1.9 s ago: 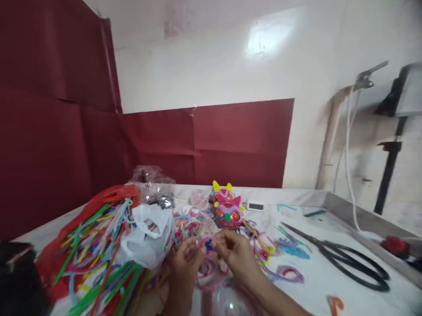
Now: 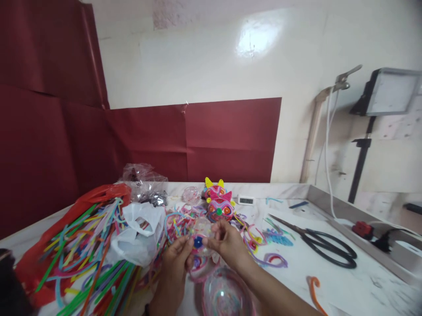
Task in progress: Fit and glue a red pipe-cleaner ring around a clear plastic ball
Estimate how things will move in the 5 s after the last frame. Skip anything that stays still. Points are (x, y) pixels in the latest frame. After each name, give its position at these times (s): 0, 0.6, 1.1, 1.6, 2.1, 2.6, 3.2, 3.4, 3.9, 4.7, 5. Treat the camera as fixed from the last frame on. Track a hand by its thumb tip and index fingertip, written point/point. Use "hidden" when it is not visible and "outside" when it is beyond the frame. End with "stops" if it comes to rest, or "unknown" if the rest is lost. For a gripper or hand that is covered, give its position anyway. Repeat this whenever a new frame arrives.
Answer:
clear plastic ball shell: (202, 233) (203, 235) (186, 226) (185, 227) (193, 231) (196, 233) (197, 234) (198, 235) stops
pink eye piece with blue bead: (198, 242) (197, 242) (178, 230) (177, 229) (179, 233) (181, 235) (182, 237) (184, 239) (186, 238) (187, 235) (187, 234)
pink eye piece with purple center: hidden hidden (197, 261) (199, 255) (211, 224) (212, 232) (212, 235) (213, 236) stops
left hand: (197, 239)/(193, 248) (197, 239)/(193, 242) (178, 228)/(175, 234) (178, 228)/(175, 233) (181, 231)/(174, 237) (180, 235)/(177, 236) (183, 237)/(181, 238) (185, 235)/(183, 240) (185, 231)/(183, 228) unknown
right hand: (201, 237)/(213, 232) (200, 244)/(207, 227) (195, 246)/(196, 245) (208, 257)/(205, 248) (215, 220)/(218, 222) (214, 227)/(216, 226) (211, 231)/(216, 225) (213, 228)/(218, 227) stops

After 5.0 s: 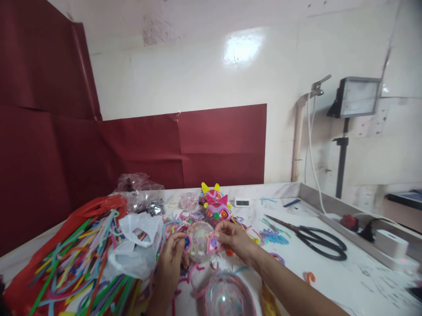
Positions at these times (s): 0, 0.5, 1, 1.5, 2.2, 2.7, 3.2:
pink eye piece with blue bead: (187, 241) (189, 242) (191, 244) (190, 243) (190, 246) stops
left hand: (187, 239)/(185, 238) (194, 245)/(188, 237) (196, 250)/(191, 236) (194, 249)/(190, 235) (194, 249)/(189, 238) (194, 251)/(190, 241) (196, 253)/(193, 243)
right hand: (213, 235)/(217, 235) (215, 236)/(220, 236) (217, 236)/(221, 238) (215, 234)/(221, 235) (213, 235)/(221, 237) (213, 236)/(221, 240) (212, 236)/(221, 243)

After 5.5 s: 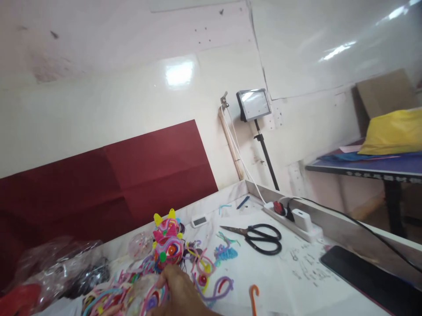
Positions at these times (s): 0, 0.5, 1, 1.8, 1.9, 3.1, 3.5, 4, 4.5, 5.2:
clear plastic ball shell: (142, 294) (150, 275) (153, 279) (156, 288) (156, 288) (154, 294) (155, 296) (154, 297) (152, 297) (117, 304)
pink eye piece with blue bead: hidden hidden (135, 295) (142, 302) (142, 302) (143, 310) (141, 313) (141, 312) (138, 313) (91, 315)
pink eye piece with purple center: (152, 303) (159, 284) (165, 276) (170, 281) (170, 281) (171, 290) (172, 292) (169, 293) (168, 293) (146, 280)
right hand: outside/(158, 289) (160, 302)/(162, 267) (170, 286)/(168, 265) (167, 286)/(175, 275) (168, 285)/(176, 274) (163, 298)/(174, 281) (164, 300)/(173, 283) (165, 302)/(171, 284) (164, 303)/(172, 285) (132, 294)/(149, 270)

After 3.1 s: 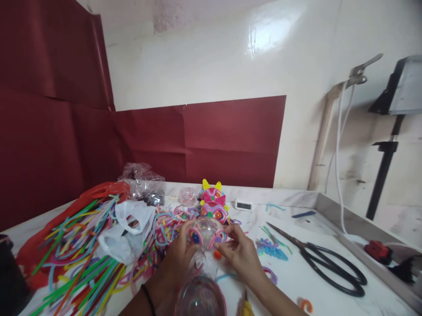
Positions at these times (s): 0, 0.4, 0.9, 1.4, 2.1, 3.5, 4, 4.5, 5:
clear plastic ball shell: (206, 233) (207, 235) (206, 235) (204, 234) (190, 224) (99, 239) (103, 237) (128, 235) (149, 245)
pink eye piece with blue bead: (195, 237) (195, 238) (194, 238) (192, 237) (173, 220) (66, 248) (71, 245) (102, 238) (129, 247)
pink eye piece with purple center: (218, 239) (218, 241) (216, 239) (215, 240) (207, 221) hidden hidden (174, 280) (174, 280)
left hand: (196, 243)/(193, 222) (197, 246)/(194, 232) (197, 243)/(194, 230) (196, 242)/(193, 226) (181, 226)/(172, 216) (77, 247)/(75, 241) (82, 247)/(78, 240) (113, 240)/(108, 232) (137, 249)/(131, 241)
right hand: (215, 241)/(225, 235) (215, 243)/(222, 236) (216, 245)/(222, 235) (216, 245)/(222, 237) (202, 224)/(213, 216) (130, 282)/(132, 273) (134, 273)/(138, 264) (174, 245)/(177, 239) (177, 275)/(179, 269)

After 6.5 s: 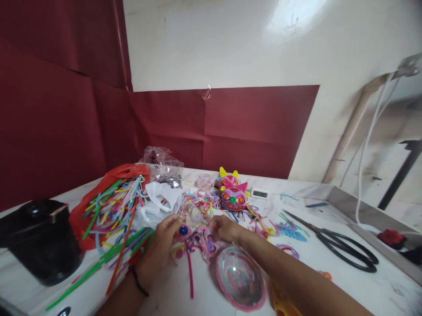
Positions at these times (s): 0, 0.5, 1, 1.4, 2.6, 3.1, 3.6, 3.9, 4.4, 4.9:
clear plastic ball shell: (192, 216) (196, 205) (202, 214) (200, 222) (195, 210) (196, 212) (195, 213) (195, 214) (197, 215) (198, 216)
pink eye piece with blue bead: (183, 230) (201, 255) stops
pink eye piece with purple center: (210, 243) (217, 221) (209, 215) (200, 219) (193, 214) (191, 216) (189, 216) (188, 215) (188, 217) (185, 218)
left hand: (186, 219)/(184, 220) (191, 205)/(191, 205) (195, 213)/(195, 211) (192, 213)/(195, 215) (190, 213)/(189, 215) (188, 213)/(188, 215) stops
right hand: (202, 228)/(202, 225) (215, 213)/(214, 213) (208, 214)/(211, 213) (201, 211)/(197, 210) (218, 261)/(214, 253) (215, 259)/(208, 257) (216, 265)/(208, 253) (216, 265)/(216, 257) (225, 212)/(221, 214) (229, 212)/(223, 211)

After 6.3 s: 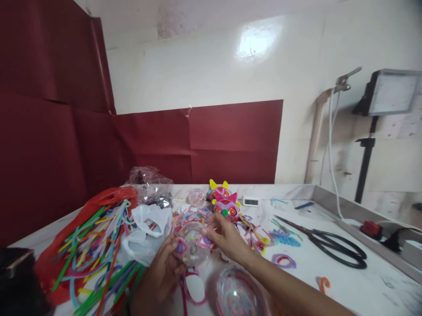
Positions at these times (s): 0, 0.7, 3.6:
left hand: (182, 241)/(180, 235) (179, 238)/(173, 241) unknown
right hand: (203, 230)/(207, 225) (205, 233)/(212, 239) unknown

